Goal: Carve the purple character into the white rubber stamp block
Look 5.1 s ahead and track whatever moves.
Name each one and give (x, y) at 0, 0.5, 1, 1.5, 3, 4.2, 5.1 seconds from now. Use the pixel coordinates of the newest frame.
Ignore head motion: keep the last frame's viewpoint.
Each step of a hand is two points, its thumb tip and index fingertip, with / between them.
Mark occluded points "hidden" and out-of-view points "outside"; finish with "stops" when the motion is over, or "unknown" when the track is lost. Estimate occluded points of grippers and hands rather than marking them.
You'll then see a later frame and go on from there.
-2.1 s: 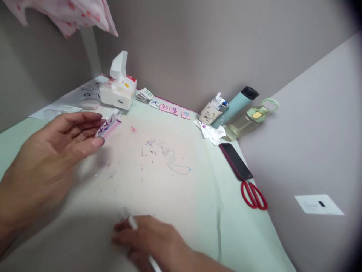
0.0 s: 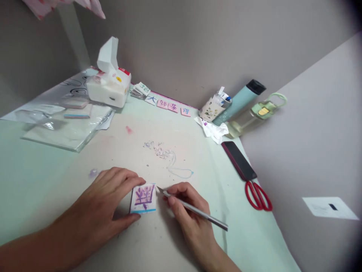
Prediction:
silver craft knife: (193, 209) (190, 208) (188, 212) (188, 210) (187, 214) (187, 215) (189, 218)
right hand: (169, 196)/(168, 200) (166, 194)/(166, 201) (164, 195)/(166, 202) (165, 193)/(166, 200) (166, 195)/(166, 203) (163, 199)/(166, 208) (165, 206)/(168, 215)

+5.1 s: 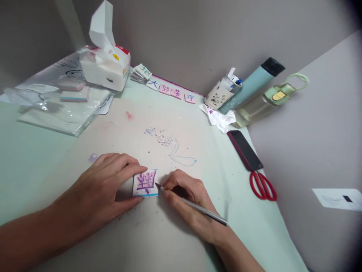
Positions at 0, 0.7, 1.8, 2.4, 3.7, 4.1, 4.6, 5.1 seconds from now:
white rubber stamp block with purple character: (145, 183) (145, 183) (145, 179) (145, 184) (145, 183) (145, 184) (147, 186) (148, 190)
silver craft knife: (192, 204) (193, 205) (196, 194) (202, 203) (200, 205) (200, 204) (195, 192) (194, 189)
left hand: (140, 191)/(147, 173) (140, 191)/(146, 173) (134, 192)/(140, 167) (133, 195)/(141, 171) (134, 191)/(144, 171) (134, 192)/(144, 172) (135, 197)/(142, 174) (136, 199)/(145, 176)
right hand: (167, 192)/(170, 200) (168, 196)/(172, 202) (175, 189)/(179, 191) (171, 199)/(177, 199) (168, 193)/(174, 198) (169, 192)/(175, 196) (174, 189)/(178, 189) (177, 185)/(179, 185)

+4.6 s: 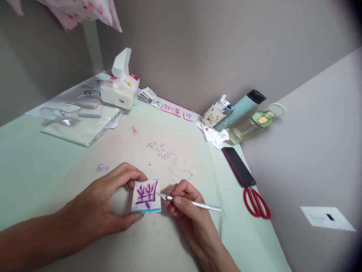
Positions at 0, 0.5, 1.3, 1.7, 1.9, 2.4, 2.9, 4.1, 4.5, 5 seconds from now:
white rubber stamp block with purple character: (147, 196) (148, 200) (149, 203) (149, 207) (151, 210) (148, 202) (149, 204) stops
silver craft knife: (189, 202) (189, 199) (183, 233) (191, 213) (185, 220) (189, 214) (186, 219) (187, 212) (184, 218) (192, 226)
left hand: (135, 206)/(143, 184) (136, 209)/(146, 186) (137, 212)/(148, 189) (138, 215)/(151, 194) (136, 215)/(153, 196) (138, 210)/(150, 190) (138, 211)/(151, 191) (136, 207)/(153, 197) (137, 209)/(153, 196) (136, 215)/(146, 192)
right hand: (172, 199)/(175, 200) (175, 195)/(176, 196) (163, 205)/(156, 202) (164, 199)/(169, 200) (156, 205)/(167, 204) (160, 204)/(167, 202) (158, 206)/(168, 203) (163, 201)/(168, 199) (164, 202)/(167, 202) (168, 207)/(171, 208)

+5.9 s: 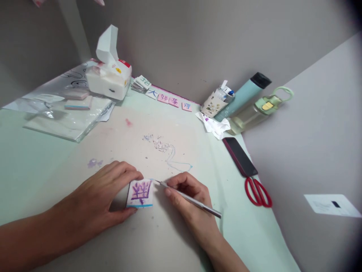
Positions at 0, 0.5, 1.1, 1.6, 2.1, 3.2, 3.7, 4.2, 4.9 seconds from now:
silver craft knife: (188, 199) (179, 199) (184, 192) (188, 201) (187, 201) (185, 205) (185, 205) (185, 207) (185, 212)
right hand: (164, 189)/(169, 192) (160, 184)/(153, 187) (169, 176)/(164, 178) (167, 189)/(170, 193) (165, 188)/(168, 196) (163, 188)/(166, 199) (162, 189)/(165, 200) (161, 191)/(166, 202) (161, 196)/(168, 206)

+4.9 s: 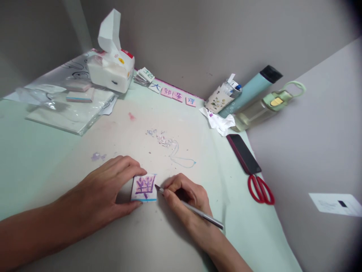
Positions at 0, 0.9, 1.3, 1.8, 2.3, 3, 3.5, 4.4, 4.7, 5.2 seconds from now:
white rubber stamp block with purple character: (144, 187) (144, 187) (144, 187) (145, 183) (144, 181) (150, 195) (149, 196) (153, 188) (150, 190) (147, 191)
silver craft knife: (189, 207) (190, 211) (190, 206) (194, 197) (195, 200) (195, 206) (199, 208) (197, 197) (204, 191) (186, 207)
left hand: (136, 195)/(146, 178) (137, 194)/(146, 178) (136, 193)/(146, 176) (134, 191)/(144, 168) (135, 189)/(145, 166) (137, 200)/(155, 183) (138, 201)/(151, 179) (142, 203)/(150, 172) (138, 192)/(153, 172) (139, 191)/(151, 173)
right hand: (165, 191)/(172, 201) (165, 197)/(171, 208) (164, 193)/(170, 202) (174, 188)/(180, 196) (169, 192)/(176, 199) (164, 194)/(172, 193) (158, 224)/(176, 209) (168, 190)/(179, 187) (183, 176)/(175, 173) (159, 200)/(161, 201)

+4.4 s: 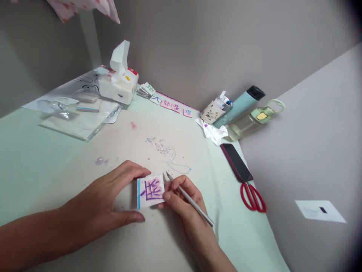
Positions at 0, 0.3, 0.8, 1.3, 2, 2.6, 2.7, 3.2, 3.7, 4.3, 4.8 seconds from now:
white rubber stamp block with purple character: (151, 191) (148, 193) stops
silver craft knife: (190, 199) (197, 194) (180, 209) (183, 223) (177, 231) (178, 234) (178, 234) (178, 233) (179, 235) stops
left hand: (140, 206)/(148, 177) (137, 195)/(151, 177) stops
right hand: (164, 192)/(174, 191) (178, 180)/(171, 178) (156, 202)/(157, 204) (155, 211)/(158, 212) (153, 213)/(151, 215) (154, 211)/(149, 220) (154, 211)/(150, 221) (155, 211)/(151, 222) (156, 212)/(152, 223) (158, 213)/(153, 224) (159, 215)/(154, 224)

